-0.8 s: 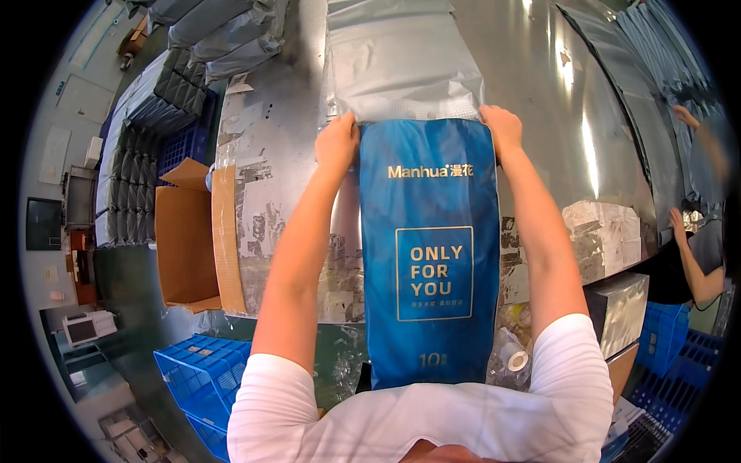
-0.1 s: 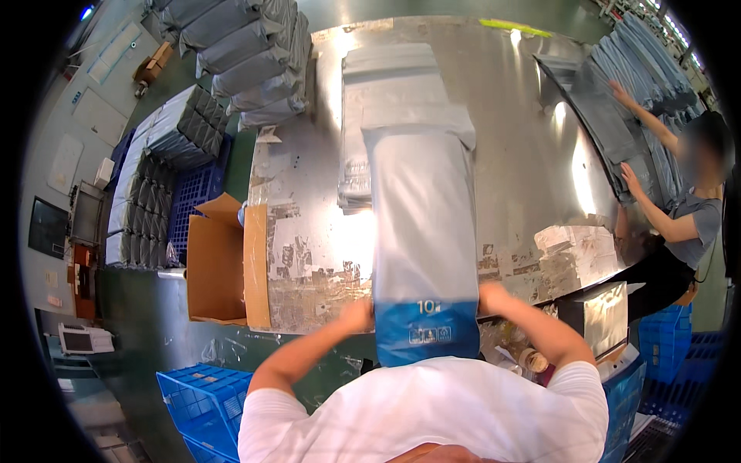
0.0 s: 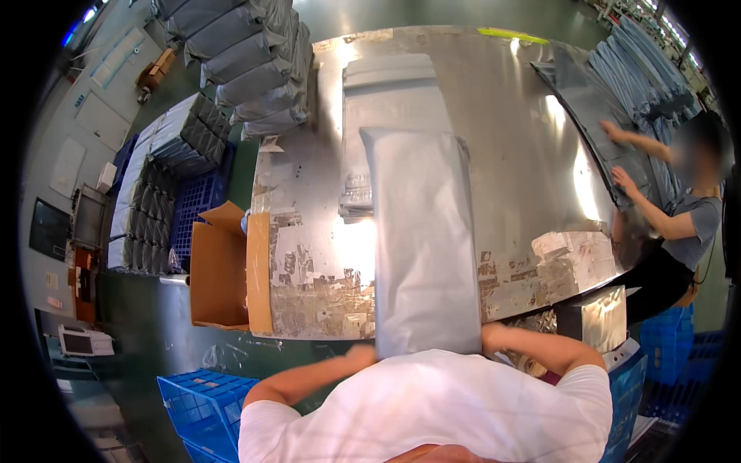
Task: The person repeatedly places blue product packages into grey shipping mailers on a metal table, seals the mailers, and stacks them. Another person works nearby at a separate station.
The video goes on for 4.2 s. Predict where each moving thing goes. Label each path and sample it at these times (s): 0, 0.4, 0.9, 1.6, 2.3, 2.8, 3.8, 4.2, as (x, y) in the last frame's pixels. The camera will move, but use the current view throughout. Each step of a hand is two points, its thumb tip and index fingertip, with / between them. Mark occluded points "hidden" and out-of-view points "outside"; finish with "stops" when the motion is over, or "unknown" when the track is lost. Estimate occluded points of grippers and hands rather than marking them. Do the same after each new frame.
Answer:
grey shipping mailer: (424, 237) (418, 188) (412, 191) (416, 205) (414, 196) (410, 217) (306, 191) (276, 186)
left hand: (378, 354)/(375, 352) (374, 304)/(367, 309) (370, 299)/(366, 308) (367, 306)/(371, 310) (354, 286)/(361, 280) (352, 288)/(351, 302) (261, 280)/(263, 255) (248, 254)/(237, 241)
right hand: (481, 343)/(481, 340) (479, 288)/(487, 289) (412, 256)/(415, 245) (473, 343)/(475, 342) (481, 275)/(481, 272) (465, 292)/(468, 305) (353, 261)/(361, 236) (341, 257)/(344, 243)

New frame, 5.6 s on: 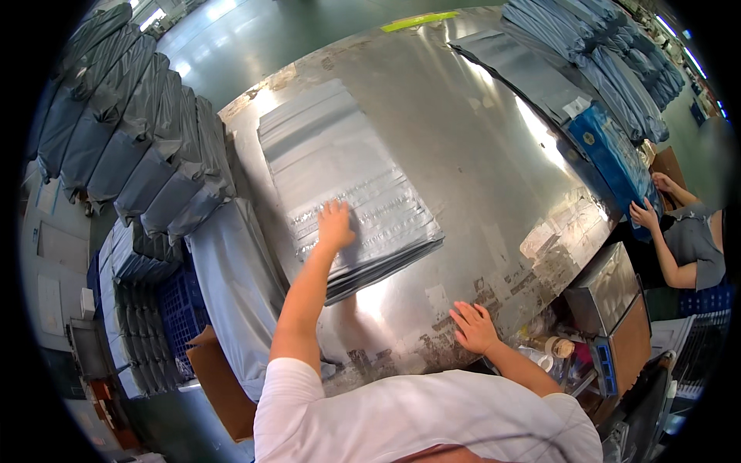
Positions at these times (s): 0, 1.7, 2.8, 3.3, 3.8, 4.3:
flat grey shipping mailer: (328, 162) (340, 176) (347, 197) (350, 214) (356, 222) (356, 222)
left hand: (348, 227)/(348, 206) (360, 255)/(359, 236) (367, 278)/(360, 258) (372, 281)/(369, 274) (397, 361)/(408, 348) (403, 376)/(412, 359)

